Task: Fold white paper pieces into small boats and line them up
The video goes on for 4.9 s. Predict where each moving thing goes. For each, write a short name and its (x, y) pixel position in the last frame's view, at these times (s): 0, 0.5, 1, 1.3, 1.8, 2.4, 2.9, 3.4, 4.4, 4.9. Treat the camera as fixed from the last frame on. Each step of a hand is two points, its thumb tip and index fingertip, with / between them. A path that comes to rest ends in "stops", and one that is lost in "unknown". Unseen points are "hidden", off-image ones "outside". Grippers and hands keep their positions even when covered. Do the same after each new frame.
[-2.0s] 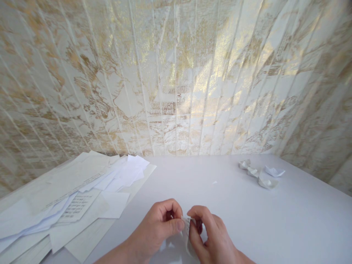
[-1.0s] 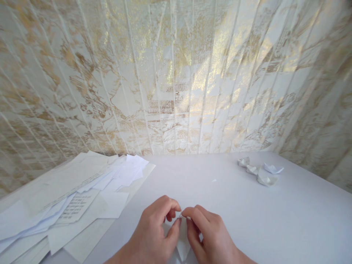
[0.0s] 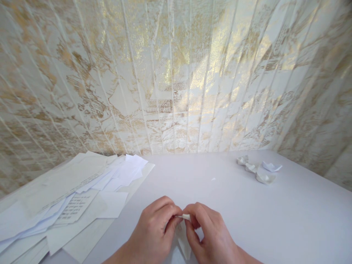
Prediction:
folded white paper with writing: (183, 235) (180, 219) (182, 228) (181, 216) (183, 214) (181, 222) (181, 223) (182, 225) (182, 235) (177, 211)
left hand: (176, 214)/(183, 221) (172, 212)/(177, 214) (169, 211)/(178, 219) (173, 214)/(178, 205) (174, 217)/(182, 213) (175, 213)/(171, 221) (177, 224)/(179, 222) (176, 220)/(174, 230) (179, 223)/(181, 217) (170, 193)/(165, 206)
right hand: (191, 220)/(183, 218) (193, 217)/(183, 223) (193, 217)/(183, 224) (193, 216)/(184, 223) (189, 224)/(180, 225) (194, 223)/(178, 216) (195, 225)/(181, 228) (195, 231)/(179, 232) (196, 223)/(185, 222) (185, 258)/(193, 200)

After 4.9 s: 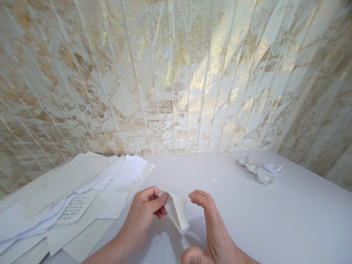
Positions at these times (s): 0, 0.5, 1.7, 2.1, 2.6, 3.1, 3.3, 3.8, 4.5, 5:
folded white paper with writing: (177, 211) (188, 213) (182, 243) (183, 243) (181, 238) (179, 231) (180, 222) (179, 221) (181, 207) (180, 218)
left hand: (170, 193)/(165, 206) (183, 217)/(178, 213) (183, 214)/(177, 221) (182, 208)/(175, 218) (177, 217)/(184, 221) (170, 215)/(172, 225) (170, 212)/(171, 221) (170, 215)/(172, 225) (169, 211)/(174, 209) (182, 222)/(179, 204)
right hand: (185, 258)/(193, 200) (200, 219)/(191, 194) (190, 222)/(185, 230) (189, 218)/(186, 230) (188, 218)/(190, 223) (187, 229)/(184, 208) (191, 221)/(185, 210) (195, 218)/(183, 221) (196, 210)/(191, 215) (195, 217)/(184, 214)

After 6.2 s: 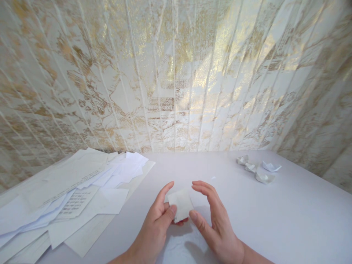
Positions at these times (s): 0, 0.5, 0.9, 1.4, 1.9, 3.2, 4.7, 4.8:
folded white paper with writing: (180, 205) (183, 221) (188, 231) (183, 215) (187, 211) (184, 205) (182, 203) (182, 203)
left hand: (177, 201)/(172, 184) (186, 212)/(176, 227) (190, 216)/(177, 236) (181, 201)/(185, 219) (178, 214)/(184, 207) (178, 208)/(179, 205) (177, 204)/(168, 194) (180, 206)/(173, 193)
right hand: (192, 212)/(193, 190) (185, 211)/(194, 223) (187, 208)/(196, 228) (186, 207)/(191, 220) (190, 199)/(190, 209) (190, 203)/(185, 209) (190, 201)/(196, 210) (188, 203)/(193, 212)

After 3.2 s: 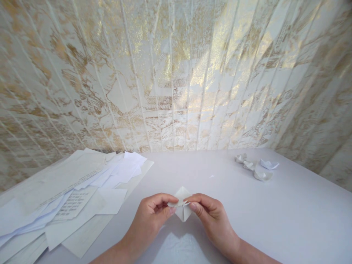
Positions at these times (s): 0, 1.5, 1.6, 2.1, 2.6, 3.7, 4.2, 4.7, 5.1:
folded white paper with writing: (183, 204) (180, 202) (180, 203) (179, 208) (181, 211) (184, 227) (182, 206) (178, 202) (182, 211)
left hand: (176, 207)/(177, 205) (176, 203)/(166, 193) (178, 205)/(171, 193) (181, 206)/(179, 214) (182, 207)/(178, 217) (186, 218)/(172, 222) (188, 221)/(183, 200) (175, 206)/(169, 218) (177, 209)/(180, 211)
right hand: (188, 202)/(184, 208) (188, 200)/(194, 209) (187, 203)/(192, 211) (184, 206)/(190, 212) (185, 206)/(192, 207) (185, 203)/(192, 218) (189, 192)/(192, 205) (180, 208)/(183, 206) (184, 209)/(185, 208)

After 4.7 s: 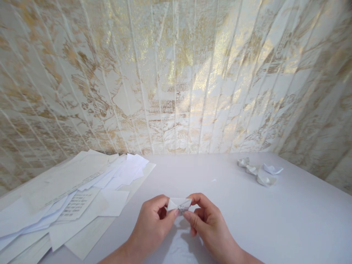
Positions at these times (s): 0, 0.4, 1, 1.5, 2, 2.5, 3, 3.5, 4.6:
folded white paper with writing: (180, 205) (184, 214) (186, 202) (182, 203) (182, 205) (182, 206) (181, 208) (181, 211) (187, 213)
left hand: (177, 210)/(171, 221) (180, 212)/(182, 214) (180, 211)/(180, 213) (180, 206)/(174, 216) (178, 210)/(174, 217) (182, 209)/(176, 206) (186, 211)/(184, 215) (183, 212)/(171, 201) (184, 225)/(180, 207)
right hand: (182, 211)/(185, 210) (186, 213)/(187, 212) (189, 212)/(190, 217) (187, 204)/(189, 212) (186, 201)/(193, 213) (185, 202)/(194, 213) (185, 210)/(193, 217) (187, 206)/(191, 208) (188, 204)/(192, 215)

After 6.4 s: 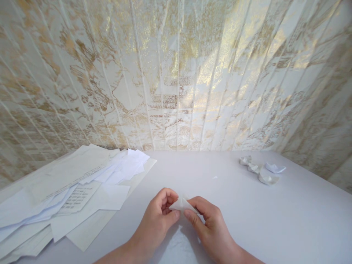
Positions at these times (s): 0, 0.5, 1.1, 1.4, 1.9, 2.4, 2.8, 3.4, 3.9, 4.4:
folded white paper with writing: (182, 205) (187, 206) (185, 209) (185, 208) (186, 207) (184, 209) (182, 210) (183, 212) (183, 205) (183, 204)
left hand: (181, 213)/(178, 205) (176, 213)/(188, 211) (182, 212)/(181, 206) (183, 211)/(181, 206) (186, 218)/(184, 212) (185, 215)/(185, 213) (179, 214)/(182, 215) (183, 207)/(178, 211) (178, 207)/(178, 207) (182, 210)/(175, 204)
right hand: (185, 207)/(181, 215) (182, 211)/(180, 215) (183, 208)/(183, 195) (181, 209)/(182, 197) (181, 211)/(181, 203) (181, 212)/(180, 202) (180, 217)/(175, 209) (184, 211)/(179, 203) (189, 207)/(184, 206) (184, 209)/(191, 209)

